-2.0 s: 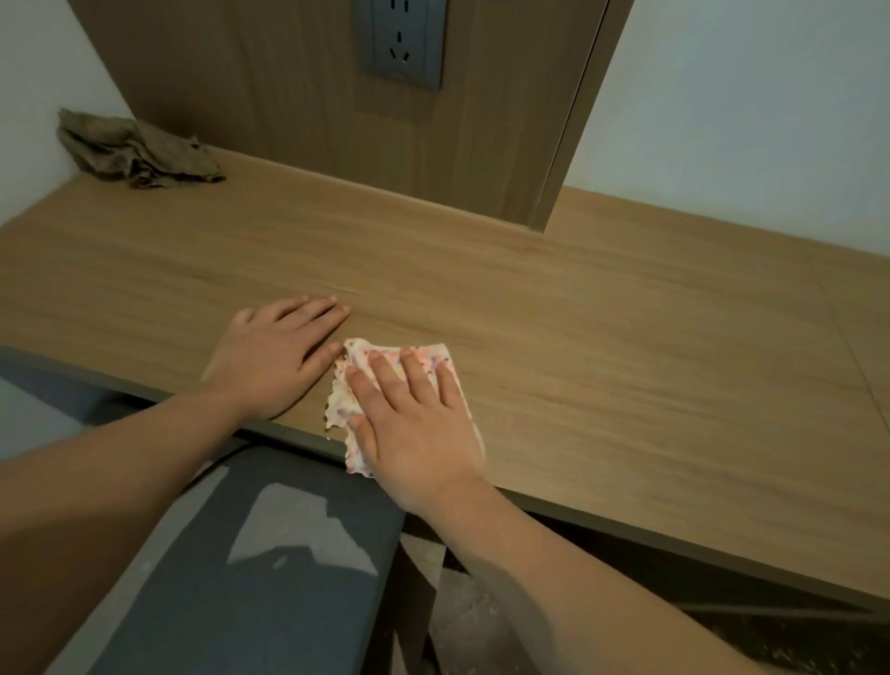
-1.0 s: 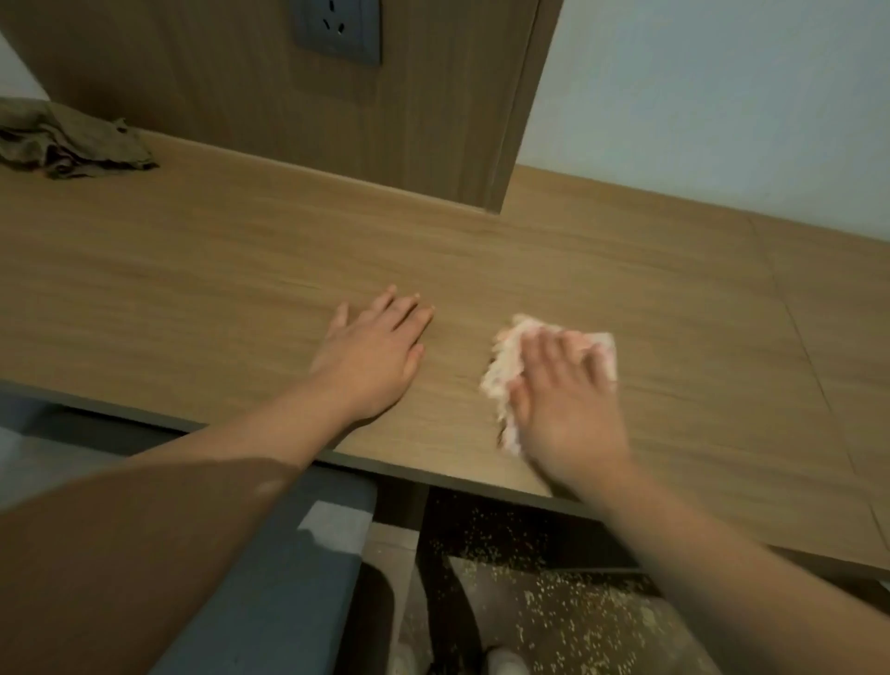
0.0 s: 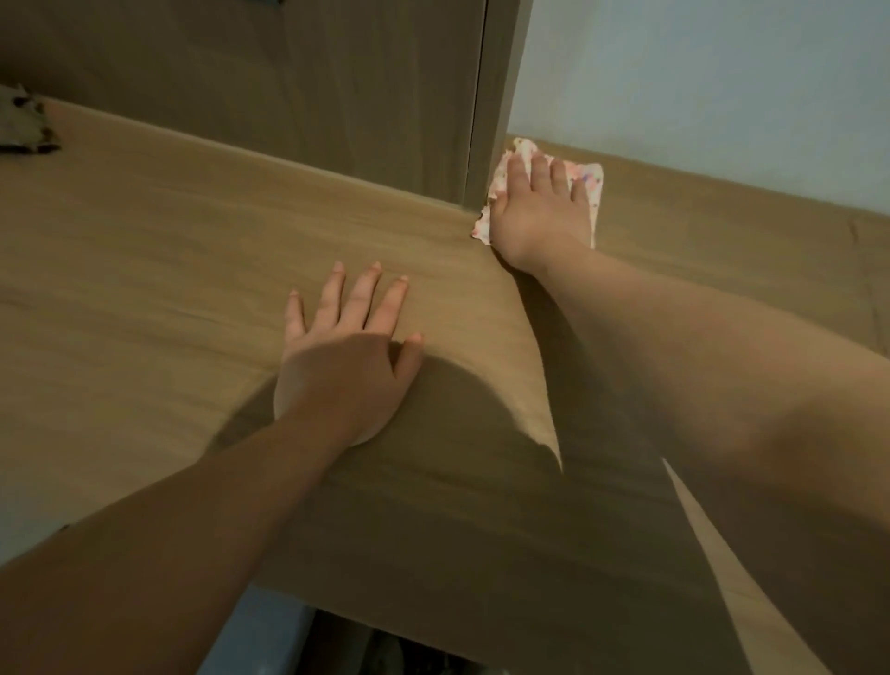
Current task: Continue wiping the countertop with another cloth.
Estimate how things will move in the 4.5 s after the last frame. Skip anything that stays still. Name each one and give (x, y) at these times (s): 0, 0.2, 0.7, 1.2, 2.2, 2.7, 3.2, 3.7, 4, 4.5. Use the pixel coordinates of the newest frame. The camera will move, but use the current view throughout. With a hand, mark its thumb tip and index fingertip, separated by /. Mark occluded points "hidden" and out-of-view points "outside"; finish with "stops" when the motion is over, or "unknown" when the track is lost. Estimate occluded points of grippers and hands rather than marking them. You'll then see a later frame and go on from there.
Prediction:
white cloth with colorful spots: (542, 195) (530, 263) (566, 189) (549, 274) (572, 412) (608, 439) (567, 517) (683, 565) (760, 604) outside
left hand: (416, 322)/(397, 263) (418, 325)/(402, 265) (416, 332)/(400, 274) (420, 330)/(398, 278) (422, 325)/(424, 273) (438, 357)/(416, 297) (426, 393)/(413, 356) (428, 414)/(416, 385) (507, 448)/(471, 374) (625, 542)/(546, 428)
right hand: (501, 187)/(518, 150) (487, 254)/(493, 205) (528, 178)/(541, 144) (502, 260)/(504, 212) (520, 401)/(531, 358) (554, 422)/(566, 375) (504, 507)/(525, 438) (629, 529)/(638, 469) (698, 600)/(701, 511) (846, 616)/(809, 524)

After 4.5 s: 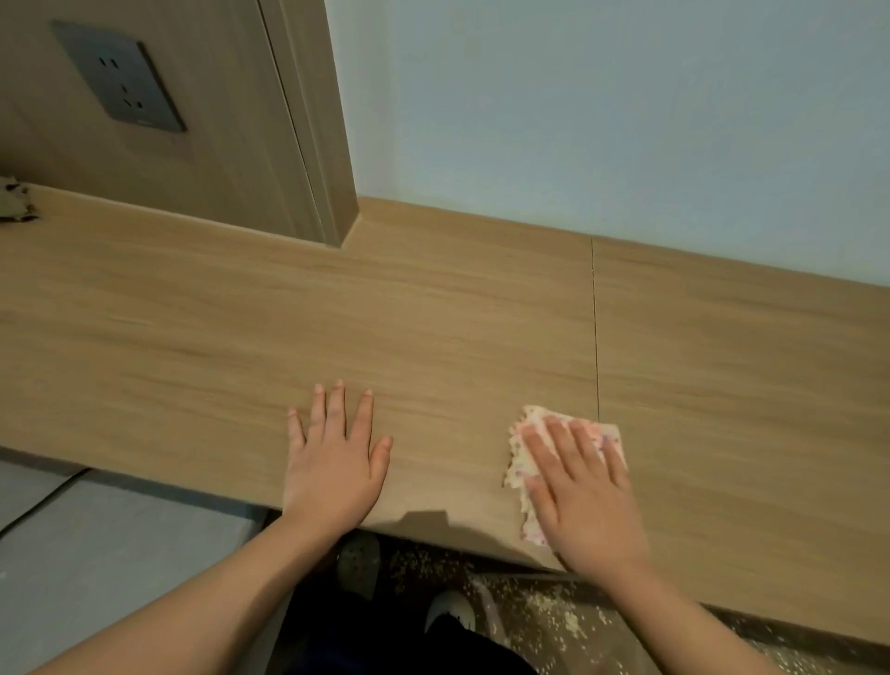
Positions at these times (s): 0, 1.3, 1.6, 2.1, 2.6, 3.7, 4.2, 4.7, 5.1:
white cloth with colorful spots: (567, 477) (364, 429) (509, 445) (658, 471) (656, 488) (582, 412) (585, 320) (589, 332) (599, 317)
left hand: (387, 429)/(363, 378) (301, 408)/(304, 372) (336, 408)/(320, 367) (401, 439)/(387, 389) (414, 442)/(401, 393) (488, 369)/(479, 330) (482, 382)/(473, 348) (481, 382)/(472, 348) (486, 375)/(474, 340)
right hand: (529, 469)/(532, 427) (323, 437)/(320, 389) (469, 441)/(476, 392) (623, 450)/(647, 411) (621, 458)/(637, 413) (553, 420)/(549, 373) (559, 319)/(562, 288) (562, 332)/(565, 302) (561, 317)/(571, 286)

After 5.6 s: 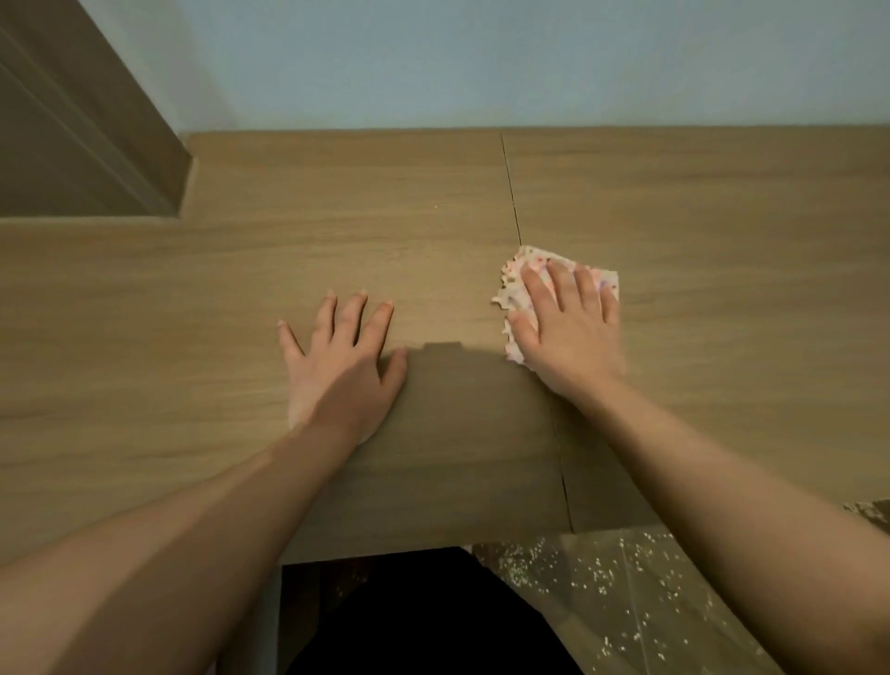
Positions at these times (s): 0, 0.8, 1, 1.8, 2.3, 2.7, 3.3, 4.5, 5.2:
white cloth with colorful spots: (559, 309) (626, 435) (605, 286) (572, 187) (610, 175) (637, 216) (557, 262) (670, 252) (705, 429)
left hand: (400, 341)/(385, 293) (529, 291)/(508, 249) (530, 285)/(506, 249) (520, 296)/(500, 273) (523, 295)/(499, 270) (525, 291)/(485, 265) (499, 300)/(456, 264) (517, 293)/(470, 270) (520, 294)/(478, 258)
right hand: (516, 307)/(525, 262) (596, 466)/(568, 409) (573, 299)/(556, 265) (539, 197)/(530, 159) (576, 179)/(571, 142) (601, 218)/(586, 193) (549, 292)/(509, 282) (642, 267)/(622, 237) (690, 455)/(644, 419)

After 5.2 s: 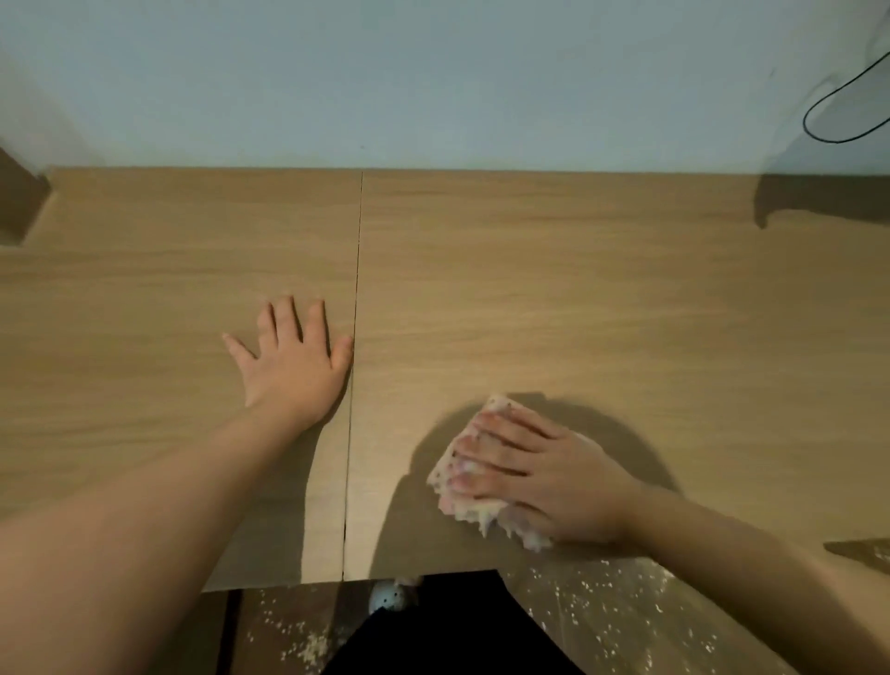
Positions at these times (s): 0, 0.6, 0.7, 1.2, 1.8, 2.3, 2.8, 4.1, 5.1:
white cloth with colorful spots: (509, 470) (572, 425) (571, 422) (565, 463) (592, 285) (608, 255) (572, 234) (570, 298) (514, 499)
left hand: (344, 327)/(313, 291) (345, 432)/(321, 377) (364, 420)/(323, 369) (408, 394)/(343, 359) (408, 393)/(343, 355) (403, 394)/(343, 357) (404, 393)/(341, 356) (405, 391)/(341, 356) (393, 391)/(340, 359)
right hand: (489, 498)/(453, 458) (530, 405)/(534, 358) (522, 411)/(528, 364) (529, 473)/(502, 419) (554, 276)/(557, 244) (574, 244)/(576, 217) (536, 222)/(539, 195) (530, 301)/(525, 263) (465, 504)/(450, 439)

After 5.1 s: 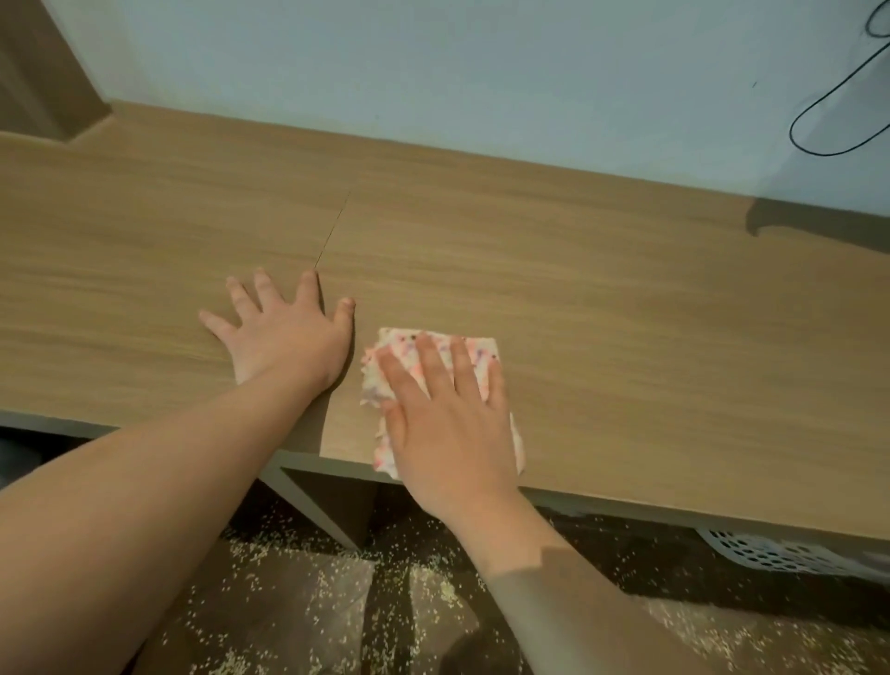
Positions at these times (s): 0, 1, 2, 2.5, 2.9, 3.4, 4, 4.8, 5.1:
white cloth with colorful spots: (439, 404) (710, 459) (830, 332) (764, 279) (567, 235) (733, 223) (797, 272) (676, 432) (868, 464)
left hand: (346, 294)/(305, 264) (582, 333)/(570, 298) (603, 339)/(576, 289) (611, 335)/(582, 283) (617, 334)/(586, 279) (628, 338)/(589, 278) (625, 338)/(583, 284) (579, 329)/(571, 296) (582, 330)/(576, 304)
right hand: (382, 387)/(385, 331) (662, 423)/(668, 369) (789, 309)/(789, 289) (732, 260)/(734, 240) (539, 223)/(532, 198) (683, 217)/(708, 200) (759, 255)/(764, 239) (629, 407)/(624, 351) (817, 437)/(808, 386)

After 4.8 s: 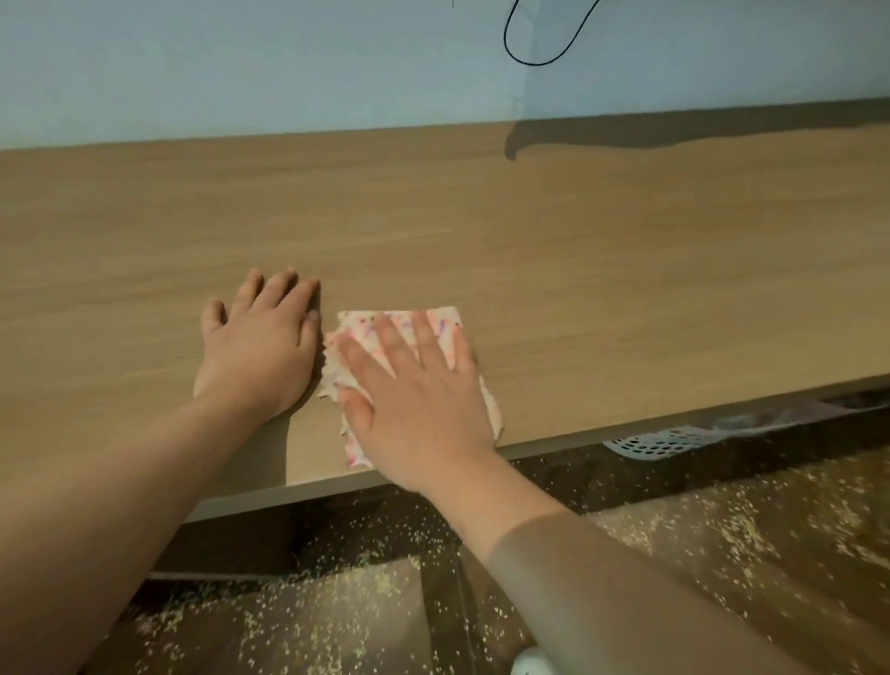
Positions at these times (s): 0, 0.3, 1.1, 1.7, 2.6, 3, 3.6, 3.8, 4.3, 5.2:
white cloth with colorful spots: (409, 384) (593, 359) (619, 356) (660, 360) (715, 230) (572, 287) (640, 261) (637, 221) (671, 173) (462, 158)
left hand: (313, 304)/(311, 270) (312, 304)/(317, 277) (420, 363)/(371, 301) (517, 294)/(494, 256) (494, 267)/(467, 229) (492, 270)/(465, 238) (497, 270)/(468, 240) (507, 264)/(470, 243) (497, 246)/(469, 210) (496, 248)/(467, 226)
right hand: (343, 375)/(340, 317) (543, 347)/(538, 298) (564, 339)/(557, 292) (606, 345)/(609, 291) (673, 217)/(672, 194) (535, 281)/(512, 240) (600, 254)/(589, 218) (596, 206)/(600, 183) (637, 162)/(645, 143) (430, 152)/(417, 137)

